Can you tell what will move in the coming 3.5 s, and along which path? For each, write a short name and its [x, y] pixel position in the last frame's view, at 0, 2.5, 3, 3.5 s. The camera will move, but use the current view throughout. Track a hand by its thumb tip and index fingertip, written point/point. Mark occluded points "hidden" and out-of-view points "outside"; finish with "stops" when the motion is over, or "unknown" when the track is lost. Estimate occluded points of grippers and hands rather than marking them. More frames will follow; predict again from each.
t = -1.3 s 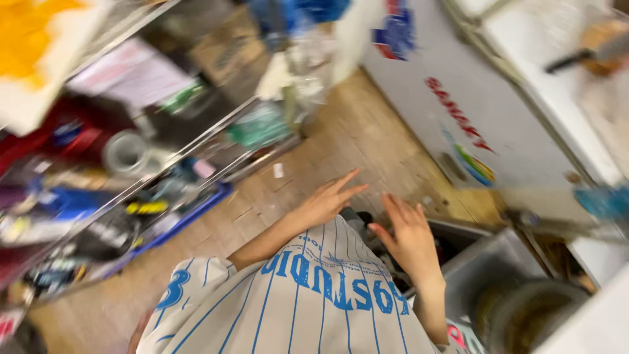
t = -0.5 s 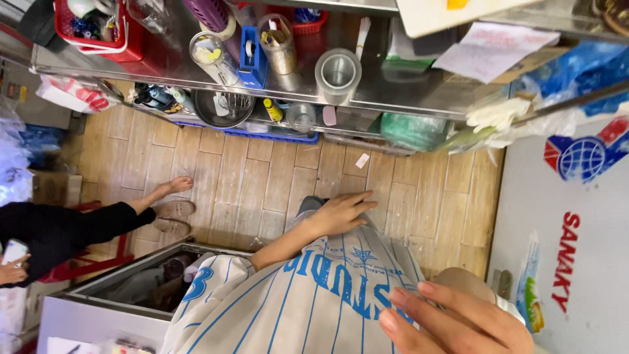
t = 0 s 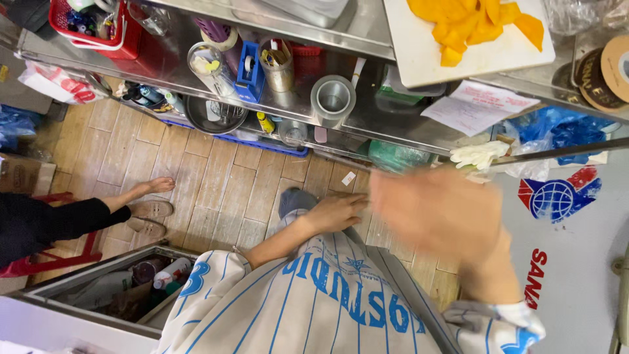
small clear square plastic cup: hidden [273, 55] [265, 46] [334, 84]
clear pitcher with white lid: hidden outside outside [455, 20]
left hand: [358, 222]/[371, 202] [279, 116]/outside [275, 105]/outside [318, 144]/[314, 27]

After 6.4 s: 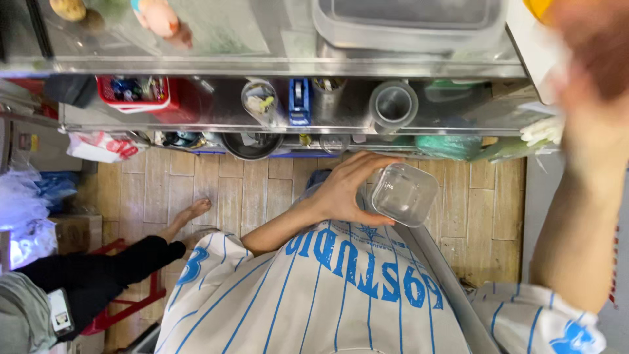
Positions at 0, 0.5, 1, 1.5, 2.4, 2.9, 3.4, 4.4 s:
small clear square plastic cup: [403, 195] [452, 247] [425, 239] [375, 222] [354, 222] [407, 262] outside outside
thin white paintbrush: hidden hidden hidden hidden hidden [408, 196] [545, 326] outside
left hand: [391, 223]/[398, 161] [427, 275]/[450, 215] [350, 132]/[348, 116] [239, 27]/[227, 25] [236, 59]/[228, 42] [388, 234]/[396, 221] [499, 327]/[507, 331] outside
right hand: [493, 137]/[537, 49] [441, 281]/[472, 214] [407, 265]/[442, 223] [360, 249]/[394, 206] [336, 246]/[369, 205] [380, 280]/[430, 258] outside outside

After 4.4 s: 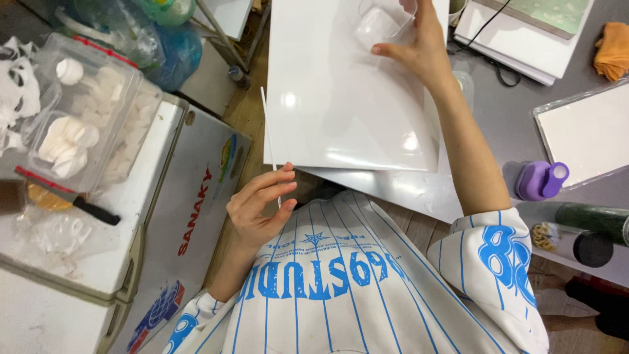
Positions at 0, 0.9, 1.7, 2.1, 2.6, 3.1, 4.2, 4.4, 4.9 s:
small clear square plastic cup: [383, 22] [392, 31] outside [266, 17] [319, 34] [400, 51] [379, 38] stops
thin white paintbrush: [271, 148] hidden [464, 180] [345, 69] [523, 70] [465, 264] hidden hidden [518, 151]
large clear tub of big white petal cutouts: [464, 93] [464, 93] [464, 93] [464, 93] [464, 93] [464, 93] [443, 96] [439, 94] [485, 104]
left hand: [296, 195]/[290, 182] [341, 88]/[353, 35] [329, 50]/outside [274, 77]/outside [318, 88]/outside [392, 95]/outside [331, 184]/[291, 156] [314, 187]/[269, 166] [318, 174]/[292, 148]
right hand: [371, 50]/outside [398, 240]/[385, 238] [443, 158]/[460, 148] [323, 77]/[334, 37] [514, 44]/[526, 37] [471, 244]/[475, 241] [462, 116]/[460, 120] [456, 109]/[454, 114] [503, 127]/[499, 128]

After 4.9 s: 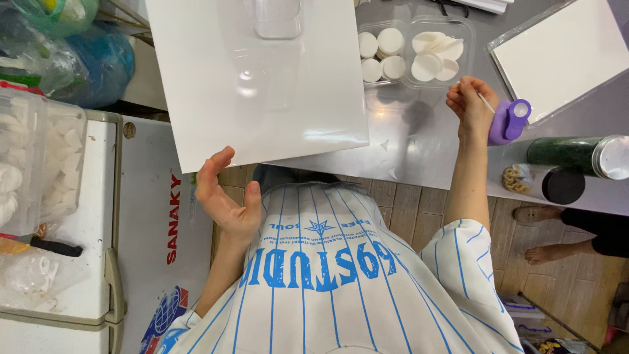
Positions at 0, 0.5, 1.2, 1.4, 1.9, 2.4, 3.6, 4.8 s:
small clear square plastic cup: [278, 15] [278, 15] [278, 15] [278, 15] [278, 15] [278, 15] outside outside
thin white paintbrush: [484, 99] [458, 97] [425, 95] [455, 102] [495, 148] [365, 143] [356, 5] [385, 78]
glossy white square board: [261, 64] [261, 64] [261, 64] [261, 64] [261, 64] [261, 64] [261, 64] [280, 68]
large clear tub of big white petal cutouts: [437, 55] [384, 52] [390, 59] [415, 59] [410, 77] [273, 110] [232, 13] [245, 7]
left hand: [256, 181]/[211, 164] [248, 192]/[209, 177] [256, 190]/[226, 172] [277, 187]/[253, 164] [370, 171]/[305, 82] [280, 174]/[168, 97] [217, 99]/outside [237, 73]/outside
right hand: [463, 75]/[460, 77] [423, 56]/[417, 65] [413, 74]/[410, 69] [443, 80]/[439, 73] [460, 109]/[454, 91] [332, 124]/[327, 105] [311, 67]/outside [335, 108]/[392, 37]

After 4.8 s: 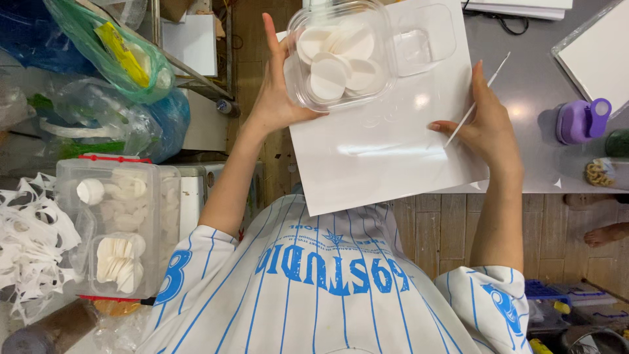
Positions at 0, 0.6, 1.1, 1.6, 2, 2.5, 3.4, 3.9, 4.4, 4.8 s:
thin white paintbrush: [478, 99] [485, 118] [455, 130] [443, 134] [428, 135] [272, 199] [305, 237] [471, 196] [435, 166] [435, 163]
glossy white square board: [383, 106] [372, 93] stops
large clear tub of big white petal cutouts: [339, 56] [338, 39] stops
small clear tub of white petal cutouts: [120, 262] [120, 262] [120, 262] [120, 262] [120, 262] [94, 245] [182, 207] [327, 126] stops
left hand: [331, 115]/[266, 24] [327, 96]/[284, 20] [312, 51]/[310, 38] [314, 47]/[307, 32] [315, 23]/[307, 7] [151, 239]/[75, 238] [216, 237]/[137, 188] [328, 161]/[294, 88] [325, 66]/[325, 53] [324, 62]/[319, 52]
right hand: [427, 132]/[480, 61] [438, 122]/[469, 87] [421, 131]/[423, 117] [407, 134]/[406, 122] [389, 138]/[388, 128] [251, 211]/[248, 203] [299, 225]/[282, 192] [478, 177]/[462, 163] [411, 146]/[411, 139] [410, 141]/[409, 135]

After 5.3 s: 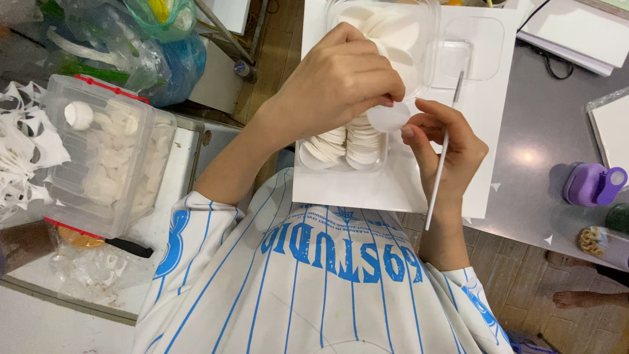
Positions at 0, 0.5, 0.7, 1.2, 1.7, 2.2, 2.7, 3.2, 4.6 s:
thin white paintbrush: [444, 150] [481, 166] [481, 167] [472, 141] [458, 137] [436, 127] [429, 143] [419, 188] [461, 168]
large clear tub of big white petal cutouts: [388, 41] [388, 41] [388, 41] [388, 41] [388, 41] [388, 41] [388, 41] [391, 43] [208, 98]
small clear tub of white petal cutouts: [343, 141] [343, 141] [343, 141] [343, 141] [343, 141] [343, 141] [343, 141] [343, 141] [378, 118]
single white petal cutout: [388, 116] [437, 122] [435, 127] [406, 110] [397, 100] [375, 61] [375, 61] [375, 61] hidden
left hand: [389, 101]/[386, 92] [331, 115]/[323, 100] [317, 157]/[318, 138] [326, 151]/[315, 139] [325, 151]/[315, 131] [329, 40]/[311, 56] [320, 32]/[316, 52] [339, 36]/[329, 60] [173, 117]/[185, 133]
right hand: [410, 120]/[421, 107] [453, 125]/[460, 129] [453, 126]/[461, 130] [429, 109]/[440, 113] [416, 99]/[423, 98] [408, 89]/[425, 80] [401, 123]/[412, 104] [394, 162]/[411, 164] [440, 137]/[457, 155]

